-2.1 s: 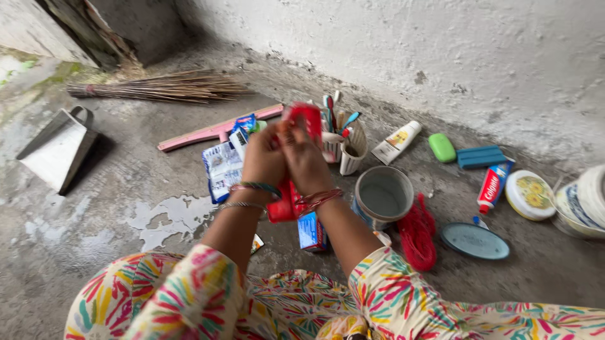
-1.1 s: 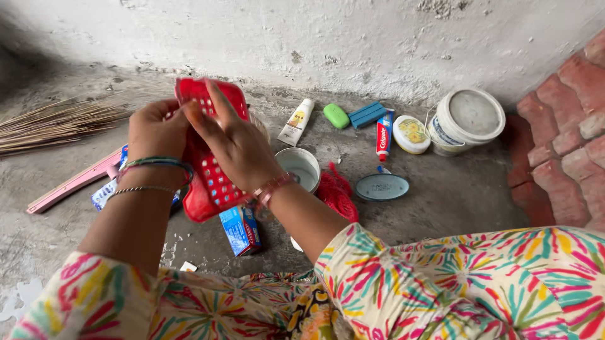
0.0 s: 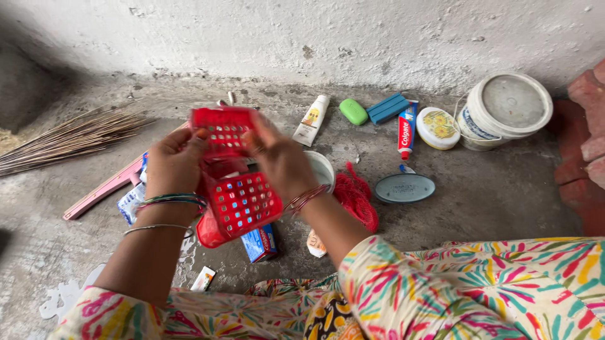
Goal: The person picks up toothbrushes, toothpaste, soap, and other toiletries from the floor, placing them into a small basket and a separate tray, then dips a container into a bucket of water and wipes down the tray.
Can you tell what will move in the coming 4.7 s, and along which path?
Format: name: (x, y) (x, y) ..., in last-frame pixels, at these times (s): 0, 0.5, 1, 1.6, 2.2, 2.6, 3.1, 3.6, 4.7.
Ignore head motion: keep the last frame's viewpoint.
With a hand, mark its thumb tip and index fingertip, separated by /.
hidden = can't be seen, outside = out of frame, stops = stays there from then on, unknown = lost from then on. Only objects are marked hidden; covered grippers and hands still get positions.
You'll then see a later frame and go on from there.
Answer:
red perforated plastic basket: (232, 174) (243, 181) (242, 181) (233, 175) (233, 173) (222, 164) (229, 166) (231, 168) (240, 183)
left hand: (207, 131)/(211, 133) (211, 136)/(222, 137) (222, 144)/(222, 137) (206, 141)/(211, 134) (208, 140)/(210, 135) (202, 128)/(199, 118) (207, 128)/(205, 117) (206, 131)/(208, 126) (202, 139)/(211, 135)
right hand: (253, 133)/(260, 116) (207, 178)/(201, 149) (229, 131)/(225, 129) (224, 138)/(253, 180) (228, 143)/(251, 184) (240, 141)/(257, 166) (242, 131)/(247, 133) (245, 119)/(232, 130) (213, 162)/(219, 134)

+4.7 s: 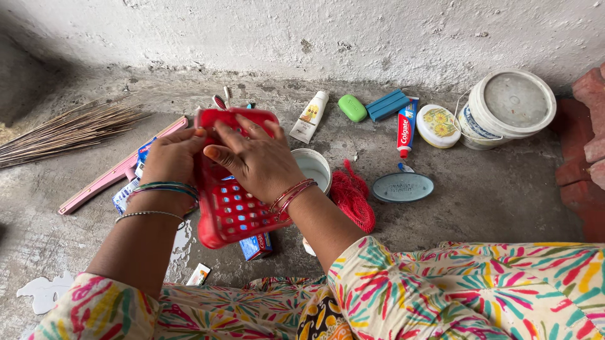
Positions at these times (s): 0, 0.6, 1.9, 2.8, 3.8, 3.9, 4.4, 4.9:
red perforated plastic basket: (238, 178) (230, 159) (228, 154) stops
left hand: (200, 132)/(209, 129) (196, 122)/(199, 115) (196, 118)/(200, 110) (194, 117)/(199, 108) (194, 117)/(198, 106) stops
right hand: (211, 156)/(218, 128) (241, 132)/(234, 147) (226, 139)/(221, 135) (231, 133)/(226, 129) (210, 146)/(209, 121) (210, 144)/(207, 116) (211, 147)/(203, 122) (219, 141)/(213, 123)

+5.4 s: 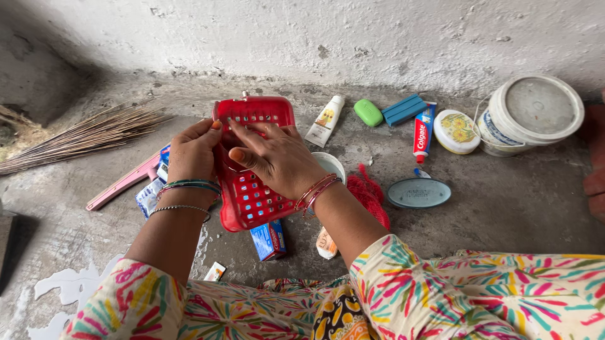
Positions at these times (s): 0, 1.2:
red perforated plastic basket: (253, 163) (245, 201)
left hand: (217, 127)/(223, 120) (230, 159)/(233, 155)
right hand: (235, 158)/(236, 118) (280, 144)/(268, 148)

